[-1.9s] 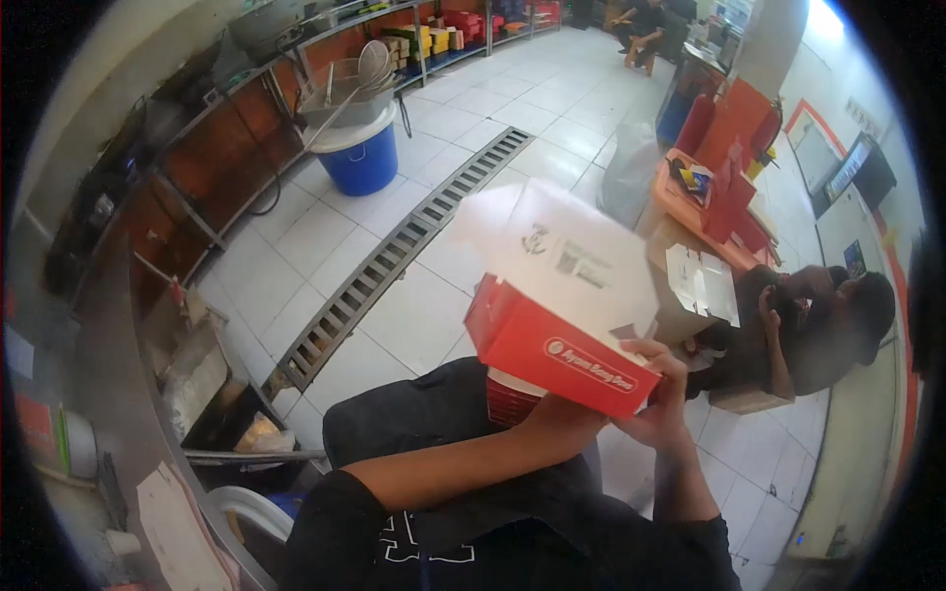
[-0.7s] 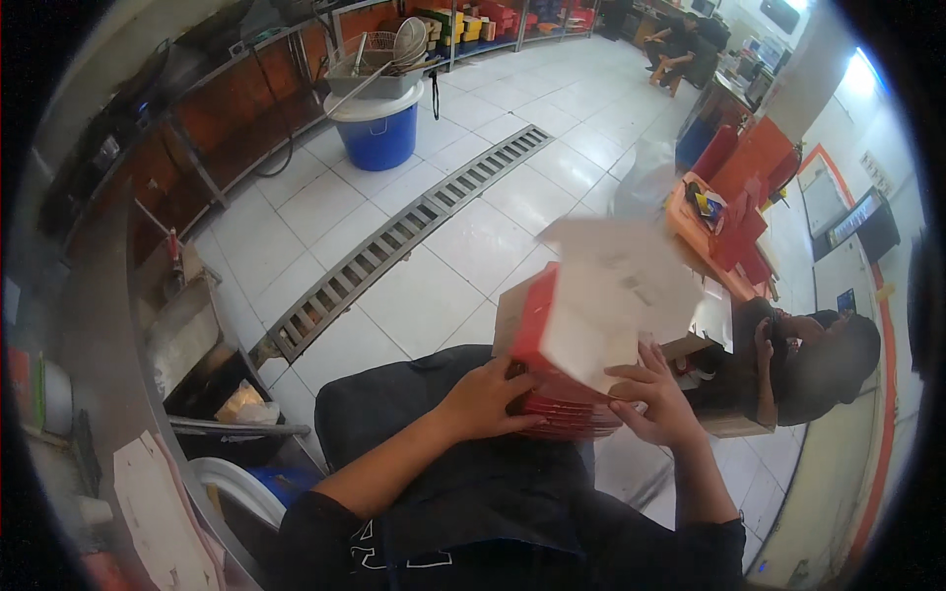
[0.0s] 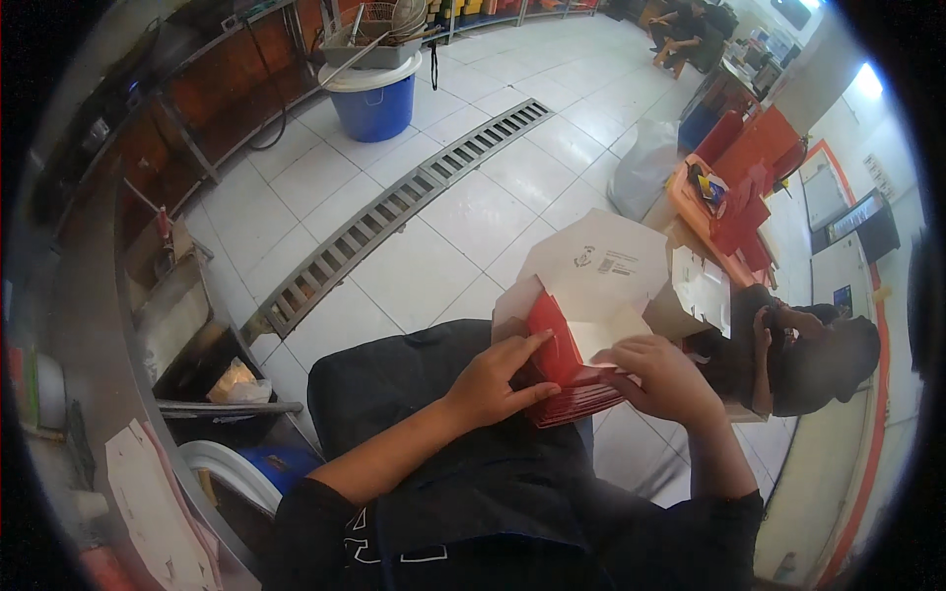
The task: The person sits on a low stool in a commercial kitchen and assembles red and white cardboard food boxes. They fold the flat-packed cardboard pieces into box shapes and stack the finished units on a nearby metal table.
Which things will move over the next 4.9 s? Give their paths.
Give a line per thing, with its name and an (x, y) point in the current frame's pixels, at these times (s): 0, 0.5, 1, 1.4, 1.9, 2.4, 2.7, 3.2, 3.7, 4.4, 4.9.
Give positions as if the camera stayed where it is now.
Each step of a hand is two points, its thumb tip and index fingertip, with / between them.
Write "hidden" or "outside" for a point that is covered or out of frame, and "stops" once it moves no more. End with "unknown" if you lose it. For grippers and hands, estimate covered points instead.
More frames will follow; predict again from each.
red and white cardboard food box: (591, 322) (593, 328) (593, 327) (602, 338) (595, 312) (594, 318) (572, 344) (576, 341) (536, 344) stops
stack of nested red food boxes: (573, 402) (576, 404) (583, 405) (574, 415) (575, 411) (571, 415) (569, 416) (566, 425) (559, 417) (569, 416) (571, 417)
left hand: (555, 396)/(546, 330) (553, 402)/(540, 351) (551, 408)/(549, 382) (552, 416)/(558, 392) (552, 413)/(565, 394) (544, 407)/(551, 392) (521, 405)/(529, 385) (501, 359)/(512, 350) (504, 370)/(519, 339) (541, 374)/(568, 368) (551, 374)/(570, 363)
right hand: (611, 379)/(607, 364) (620, 382)/(612, 379) (631, 379)/(621, 374) (616, 402)/(617, 396) (557, 347)/(577, 367) (546, 365)/(558, 368) (605, 312)/(609, 313) (637, 338)/(640, 325) (600, 401)/(595, 363) (583, 395)/(576, 379) (582, 396)/(579, 380)

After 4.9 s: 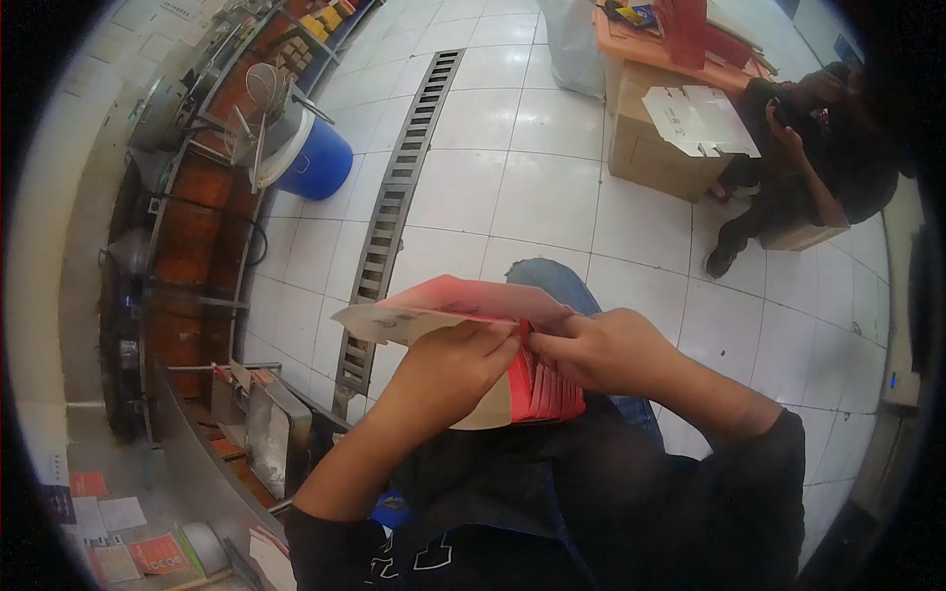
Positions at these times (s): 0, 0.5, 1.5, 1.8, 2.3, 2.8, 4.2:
red and white cardboard food box: (466, 332) (472, 314) (494, 298) (491, 312) (484, 291) (482, 267) outside
stack of nested red food boxes: (547, 392) (550, 392) (521, 393) (514, 398) (524, 375) (521, 343) outside
left hand: (494, 362)/(513, 338) (520, 342)/(538, 321) (509, 381)/(453, 305) (505, 383)/(446, 315) (512, 355)/(432, 312) (463, 342)/(475, 306) outside
right hand: (560, 356)/(544, 344) (574, 361)/(559, 339) (549, 358)/(562, 357) (554, 383)/(565, 375) (569, 327)/(577, 263) (571, 312)/(580, 258) outside

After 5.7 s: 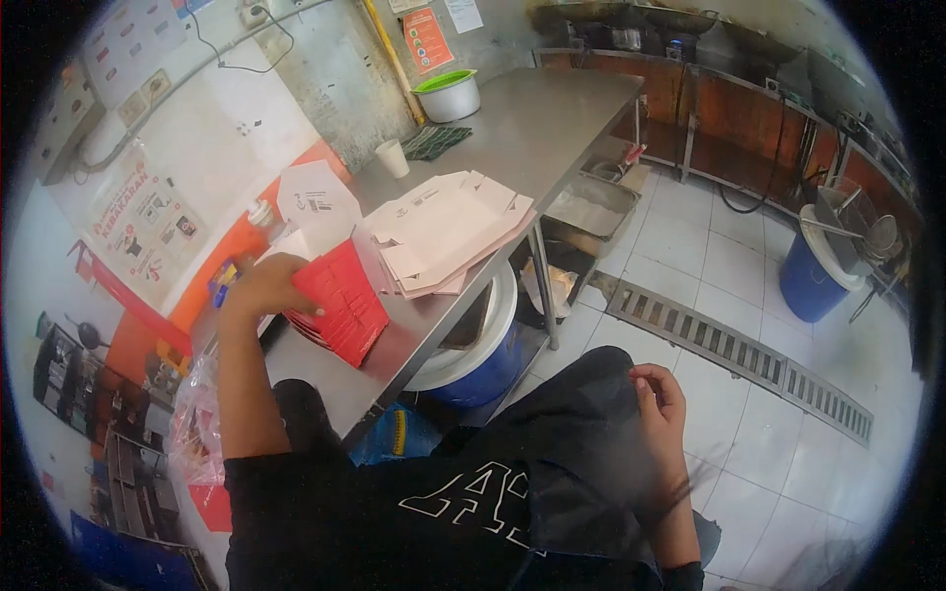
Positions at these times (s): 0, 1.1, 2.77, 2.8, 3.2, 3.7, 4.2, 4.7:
red and white cardboard food box: (318, 236) (280, 233) stops
stack of nested red food boxes: (340, 303) (322, 284) stops
red and white cardboard food box: (451, 229) (461, 222) (749, 381) (745, 380) (735, 377) (728, 379) stops
left hand: (317, 314)/(309, 286) (450, 295)/(445, 263) (719, 408)/(734, 401) (715, 413)/(731, 405) (707, 402)/(731, 384) (702, 407)/(720, 399) (705, 409)/(717, 389) (702, 398)/(714, 393)
right hand: (640, 381)/(636, 371) (659, 409)/(657, 402) (720, 463)/(756, 442) (722, 465)/(757, 445) (716, 490)/(730, 464) (710, 485)/(729, 463) (708, 483)/(727, 457) (730, 489)/(742, 460)

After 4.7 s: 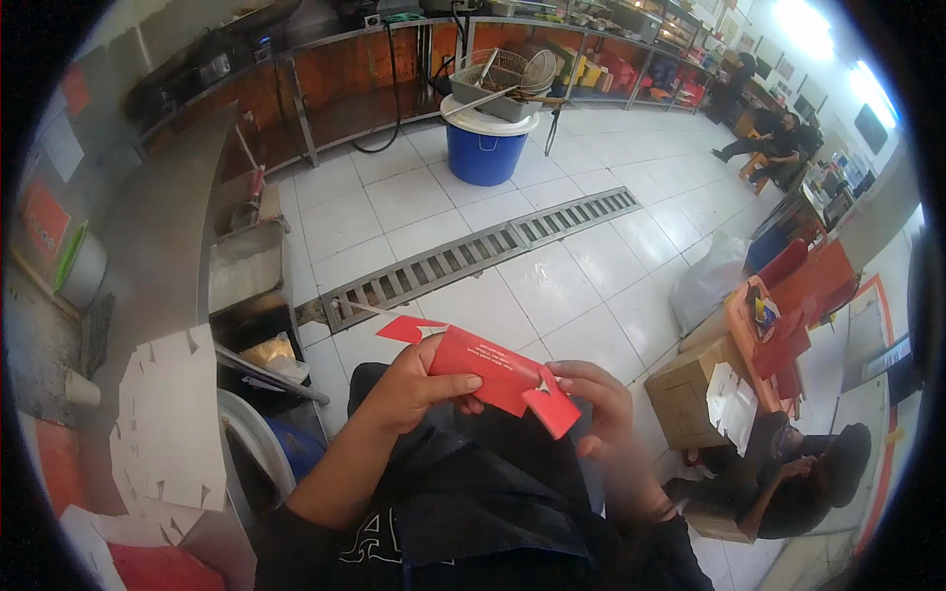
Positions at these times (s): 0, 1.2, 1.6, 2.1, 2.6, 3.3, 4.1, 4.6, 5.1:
red and white cardboard food box: (485, 369) (464, 357) (461, 352) (463, 349) (491, 363) (511, 349) (523, 308) (515, 296) (499, 297)
left hand: (476, 380)/(482, 360) (501, 388)/(491, 355) (495, 387)/(484, 341) (502, 393)/(496, 355) (497, 375)/(502, 344) (494, 378)/(469, 331) (482, 376)/(499, 359) (473, 368)/(498, 355) (493, 368)/(493, 353)
right hand: (579, 415)/(562, 383) (529, 437)/(533, 400) (524, 426)/(531, 397) (525, 416)/(530, 389) (508, 408)/(538, 361) (567, 335)/(564, 327) (550, 342)/(558, 317) (539, 346)/(537, 325) (528, 341)/(517, 320)

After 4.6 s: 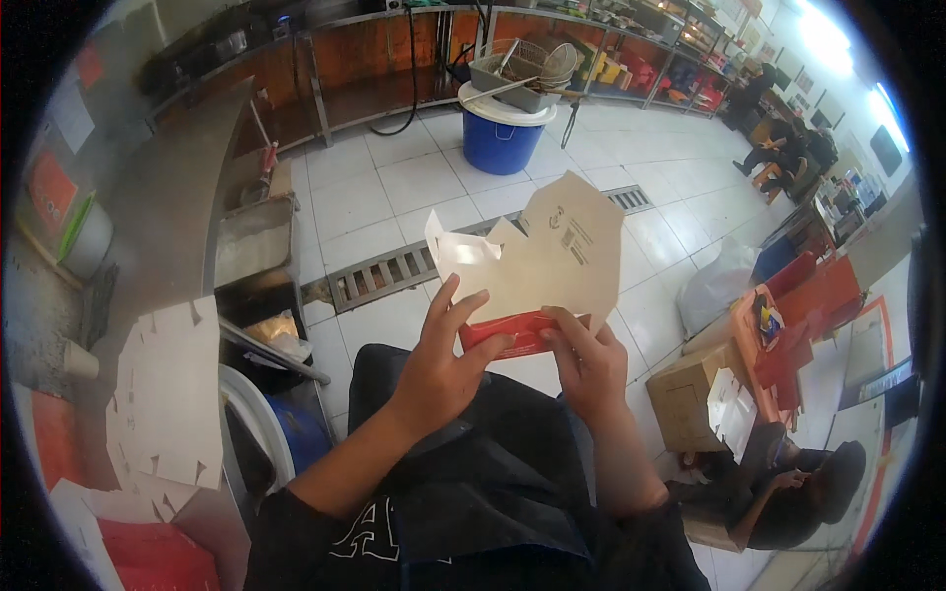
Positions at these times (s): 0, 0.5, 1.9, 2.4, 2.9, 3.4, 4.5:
red and white cardboard food box: (529, 281) (512, 281) (506, 316) (539, 388) (531, 370) (518, 384) (481, 324)
left hand: (483, 352)/(509, 341) (503, 354)/(504, 338) (490, 414)/(451, 299) (508, 472)/(540, 377) (528, 460)/(487, 327) (500, 473)/(516, 365) (487, 391)/(493, 349)
right hand: (551, 334)/(550, 312) (539, 329)/(529, 306) (558, 338)/(564, 312) (532, 334)/(540, 312) (530, 312)/(545, 307) (531, 318)/(535, 303) (500, 378)/(489, 357)

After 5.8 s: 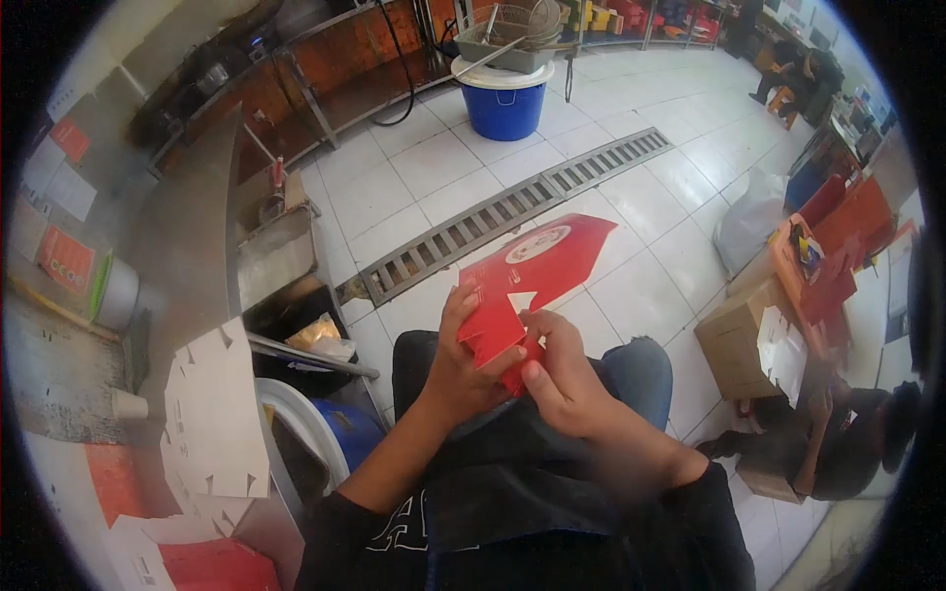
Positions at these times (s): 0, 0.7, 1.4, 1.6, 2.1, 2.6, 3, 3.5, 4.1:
red and white cardboard food box: (148, 554) (148, 554) (148, 554) (148, 554) (148, 554) (148, 554) (148, 554) outside (252, 379)
stack of nested red food boxes: (216, 566) (216, 566) (216, 566) (216, 566) (216, 566) (216, 566) (216, 566) (230, 573) (355, 364)
red and white cardboard food box: (517, 295) (530, 337) (525, 288) (523, 283) (508, 297) (503, 246) (531, 267) (544, 264) (600, 241)
left hand: (528, 370)/(523, 347) (515, 397)/(523, 381) (520, 365)/(528, 360) (523, 368)/(529, 362) (520, 363)/(506, 337) (455, 312)/(351, 268) (173, 498)/(115, 501) (203, 575)/(171, 566) (357, 424)/(316, 396)
right hand: (522, 360)/(520, 327) (553, 345)/(555, 334) (530, 342)/(513, 338) (550, 323)/(546, 307) (548, 332)/(532, 299) (533, 330)/(530, 305) (532, 323)/(535, 313) (534, 320)/(538, 314) (579, 303)/(581, 291)

